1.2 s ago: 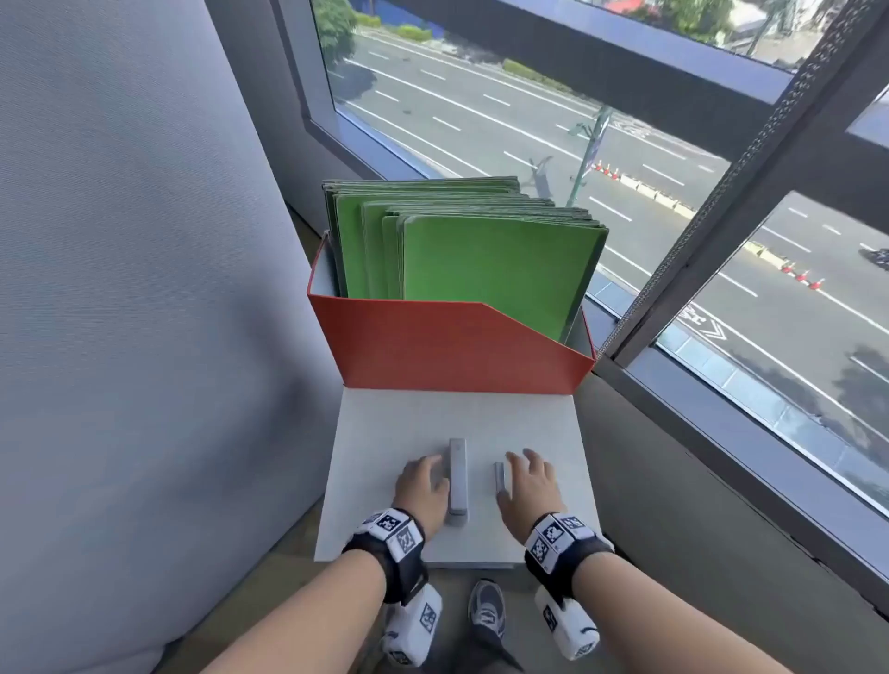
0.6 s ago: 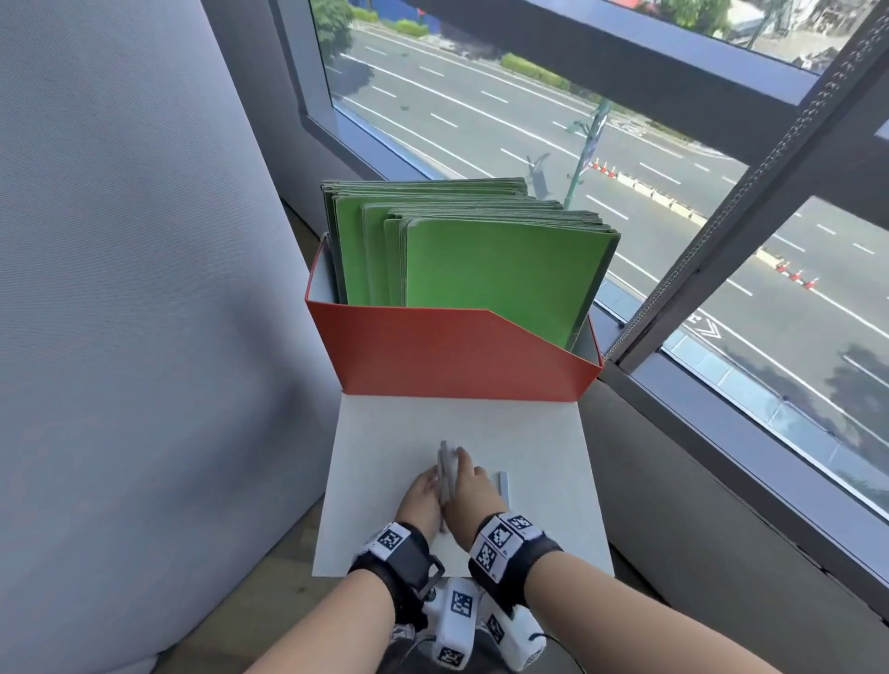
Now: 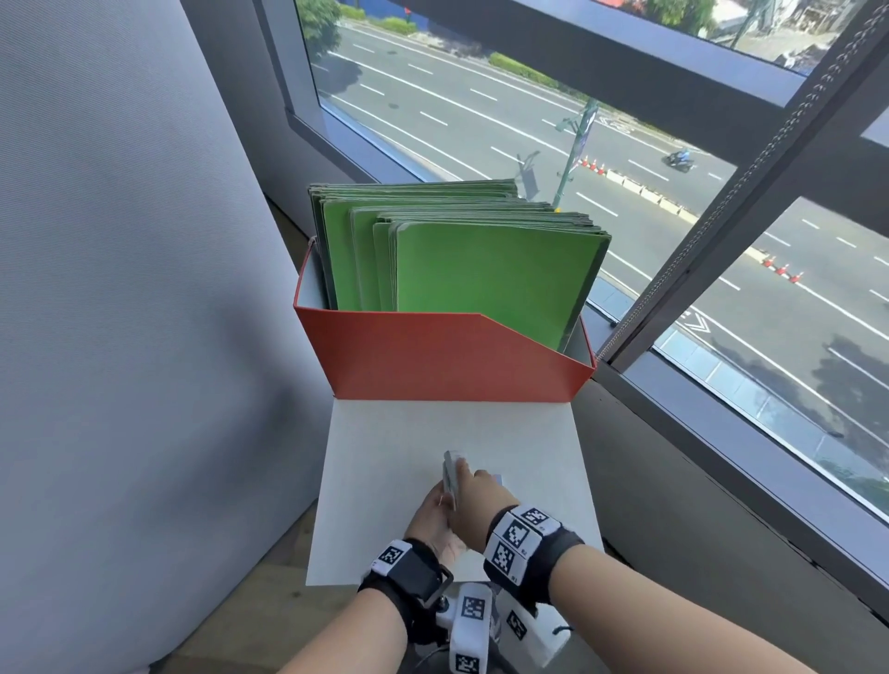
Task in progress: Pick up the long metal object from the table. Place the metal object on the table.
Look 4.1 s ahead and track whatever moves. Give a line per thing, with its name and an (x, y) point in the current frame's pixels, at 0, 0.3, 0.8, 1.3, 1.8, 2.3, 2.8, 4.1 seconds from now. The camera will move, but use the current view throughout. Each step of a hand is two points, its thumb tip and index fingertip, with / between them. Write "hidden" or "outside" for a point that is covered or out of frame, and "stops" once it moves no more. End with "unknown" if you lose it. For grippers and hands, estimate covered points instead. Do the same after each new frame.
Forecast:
long silver stapler: (451, 481) (456, 498) (462, 493) (458, 477) (457, 477) (466, 478) stops
small metal strip of staples: (499, 492) (499, 492) (499, 492) (499, 492) (498, 495) (476, 481) (470, 477) (474, 471)
left hand: (452, 502)/(461, 482) (445, 521)/(467, 498) (452, 537)/(471, 518) (453, 517)/(465, 495) (449, 516)/(465, 494) (460, 514)/(476, 495) stops
right hand: (454, 498)/(460, 469) (462, 435)/(473, 446) (454, 405)/(480, 429) (501, 473)/(506, 462) (506, 491)/(500, 484) (478, 484)/(470, 476) (476, 478)/(463, 469) (479, 470)/(466, 463)

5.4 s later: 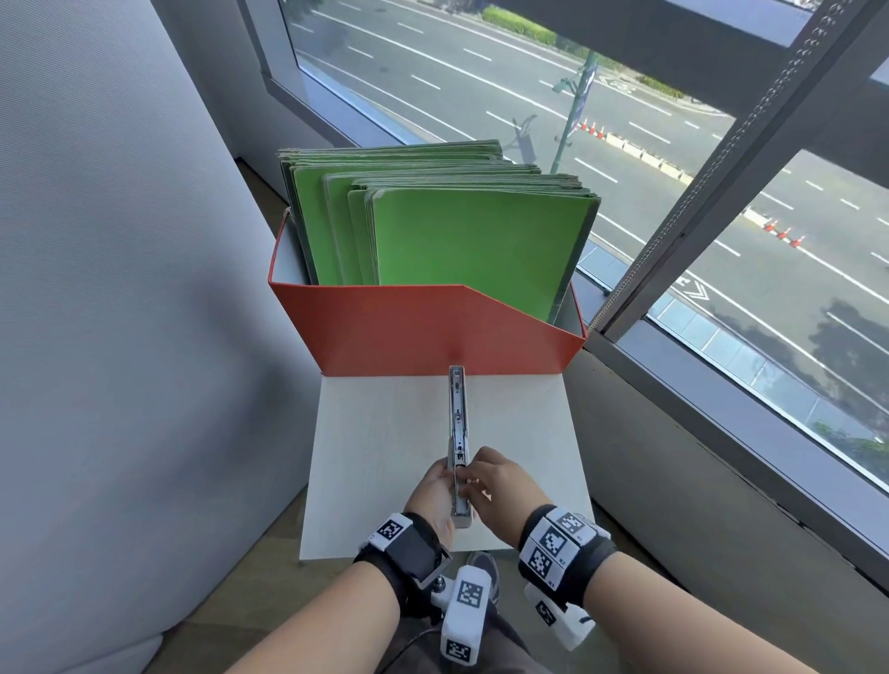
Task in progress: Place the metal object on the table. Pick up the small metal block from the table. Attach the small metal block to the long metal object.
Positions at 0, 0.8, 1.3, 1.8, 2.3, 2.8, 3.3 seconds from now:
long silver stapler: (458, 446) (469, 461) (463, 466) (467, 464) (465, 465) (496, 450) (540, 414)
left hand: (458, 475)/(472, 462) (459, 501)/(475, 483) (453, 482)/(471, 467) (469, 439)/(495, 459) (479, 458)/(477, 459) (504, 445)/(505, 438) (550, 417)/(535, 407)
right hand: (465, 479)/(458, 477) (479, 379)/(473, 385) (464, 415)/(458, 404) (469, 505)/(463, 491) (471, 496)/(485, 477) (500, 474)/(500, 451) (542, 439)/(539, 414)

